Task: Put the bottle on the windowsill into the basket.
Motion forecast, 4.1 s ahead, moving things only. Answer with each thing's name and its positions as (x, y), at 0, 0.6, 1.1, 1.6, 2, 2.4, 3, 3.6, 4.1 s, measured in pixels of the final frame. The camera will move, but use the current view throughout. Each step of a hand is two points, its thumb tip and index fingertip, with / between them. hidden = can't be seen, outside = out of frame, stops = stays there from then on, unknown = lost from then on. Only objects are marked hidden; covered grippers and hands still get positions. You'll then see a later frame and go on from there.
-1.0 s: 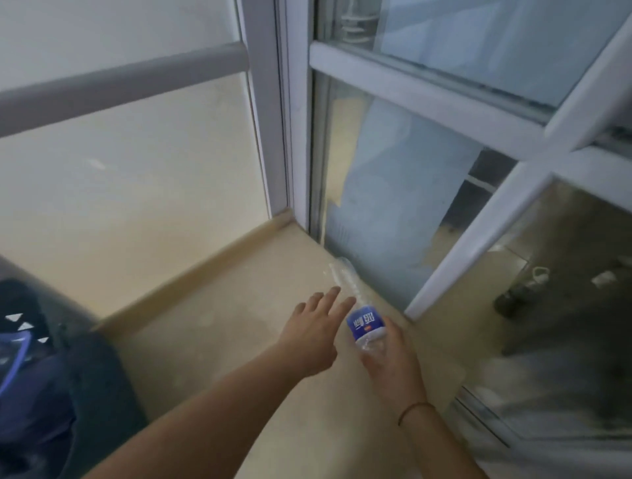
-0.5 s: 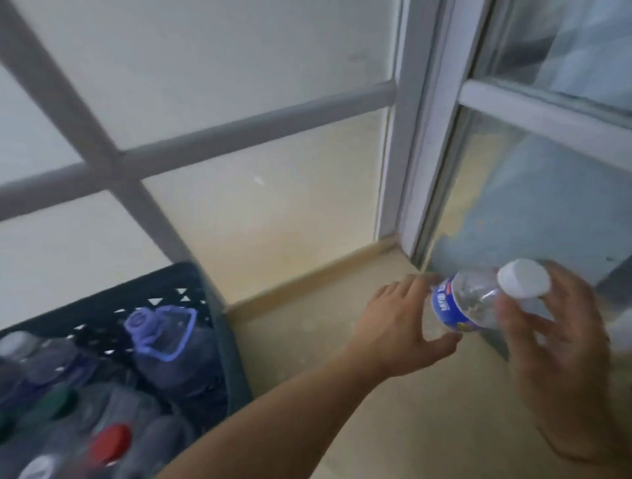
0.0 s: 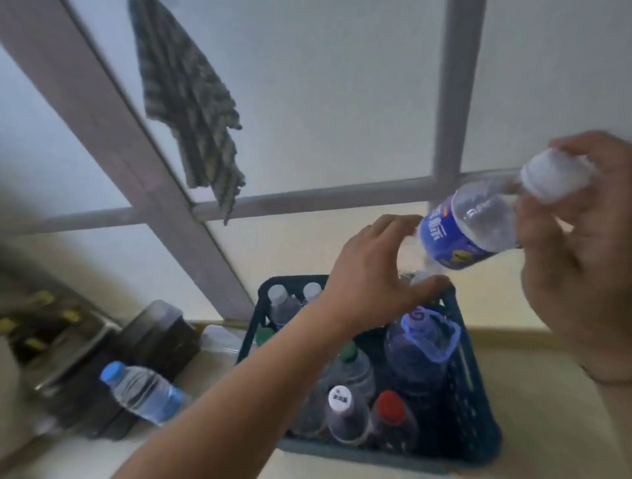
white-capped bottle with dark blue label: (479, 222) (337, 295) (338, 315) (343, 331) (343, 331) (343, 331) (364, 335) (356, 320) (352, 318)
blue-capped water bottle with light blue label: (146, 393) (146, 393) (146, 393) (146, 393) (135, 402) (149, 371) (444, 234) (414, 254) (380, 291)
left hand: (442, 278)/(423, 223) (341, 304)/(337, 279) (251, 311)/(247, 286) (151, 424)/(99, 412) (162, 418)/(144, 393) (179, 405)/(143, 362) (370, 317)/(384, 295) (361, 316)/(358, 302) (354, 309)/(358, 284)
right hand: (522, 166)/(549, 128) (343, 282)/(349, 268) (331, 308)/(347, 276) (85, 396)/(92, 351) (108, 388)/(103, 367) (102, 352)/(113, 320) (502, 180)/(518, 153) (454, 207)/(460, 188) (377, 260)/(378, 242)

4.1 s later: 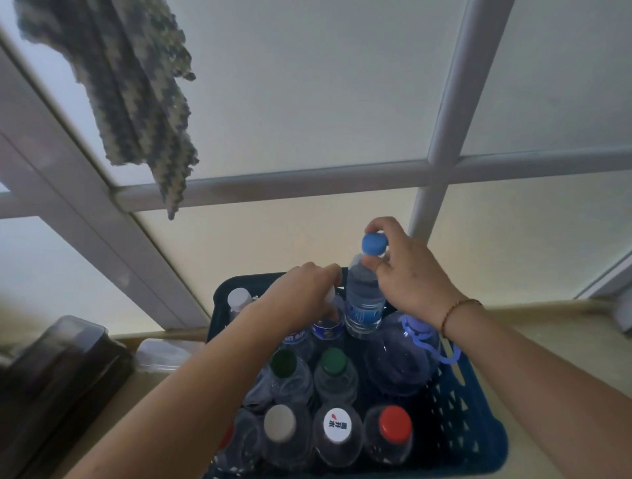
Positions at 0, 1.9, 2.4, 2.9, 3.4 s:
clear bottle with green and red neck band: (169, 356) hidden hidden (520, 296) (431, 394)

